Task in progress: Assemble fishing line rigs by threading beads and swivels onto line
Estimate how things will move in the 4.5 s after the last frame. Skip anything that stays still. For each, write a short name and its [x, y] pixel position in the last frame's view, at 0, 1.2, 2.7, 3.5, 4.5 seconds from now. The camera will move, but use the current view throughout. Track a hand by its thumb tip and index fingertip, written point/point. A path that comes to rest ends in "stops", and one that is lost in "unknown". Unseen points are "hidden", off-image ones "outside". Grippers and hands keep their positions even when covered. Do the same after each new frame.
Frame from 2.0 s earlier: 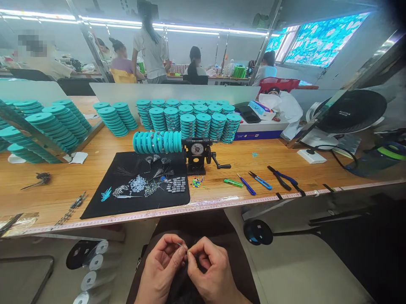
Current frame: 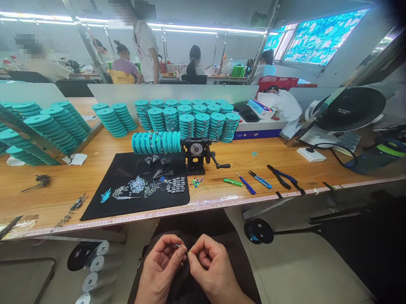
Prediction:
thin fishing line rig with small fittings: [182, 248] [182, 246] [185, 243] [183, 246] [182, 238]
left hand: [185, 248]/[181, 244] [186, 249]/[182, 244] [184, 249]/[186, 249] [184, 244]/[181, 243] [184, 239]/[179, 235]
right hand: [191, 256]/[193, 263] [188, 252]/[193, 259] [187, 240]/[189, 251] [207, 189]/[206, 190] [202, 207]/[201, 208]

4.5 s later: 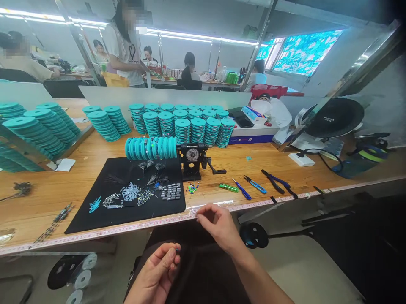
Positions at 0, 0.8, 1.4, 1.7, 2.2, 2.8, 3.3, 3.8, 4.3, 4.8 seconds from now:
thin fishing line rig with small fittings: [178, 250] [182, 257] [182, 258] [181, 258] [181, 259] [182, 260] [183, 265] [184, 265] [175, 250] [189, 256]
small yellow bead: [196, 216] [186, 260] [184, 262] [184, 262] [184, 262] [184, 265] [185, 269] [186, 269] hidden hidden
left hand: [179, 251]/[174, 246] [181, 253]/[180, 253] [182, 255]/[181, 255] [182, 256]/[181, 254] [182, 257]/[181, 258] [183, 259]/[180, 258] [185, 263]/[181, 265] [185, 264]/[181, 266] [179, 251]/[174, 251] [181, 266]/[192, 266]
right hand: [198, 215]/[197, 216] [186, 260]/[188, 264] [185, 266]/[187, 267] [184, 267]/[188, 268] [185, 267]/[188, 270] [186, 268]/[187, 271] [187, 275]/[187, 275] [189, 273]/[189, 273] [201, 222]/[200, 227] [199, 206]/[194, 206]

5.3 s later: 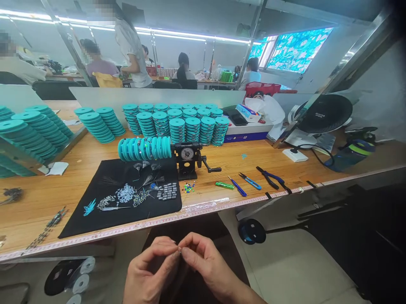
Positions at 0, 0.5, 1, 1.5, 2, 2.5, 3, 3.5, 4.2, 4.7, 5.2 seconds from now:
thin fishing line rig with small fittings: [178, 248] [178, 252] [179, 254] [178, 254] [177, 255] [176, 255] [177, 256] [177, 256] [172, 256] stops
left hand: [178, 254]/[176, 256] [174, 249]/[174, 250] [178, 252]/[174, 239] [180, 253]/[176, 241] [181, 254]/[175, 242] stops
right hand: [181, 249]/[180, 256] [189, 252]/[195, 261] [186, 262]/[191, 270] [183, 262]/[191, 269] [182, 261]/[190, 269] [181, 262]/[188, 270] [180, 263]/[188, 270] [180, 263]/[189, 270] [183, 261]/[185, 265] stops

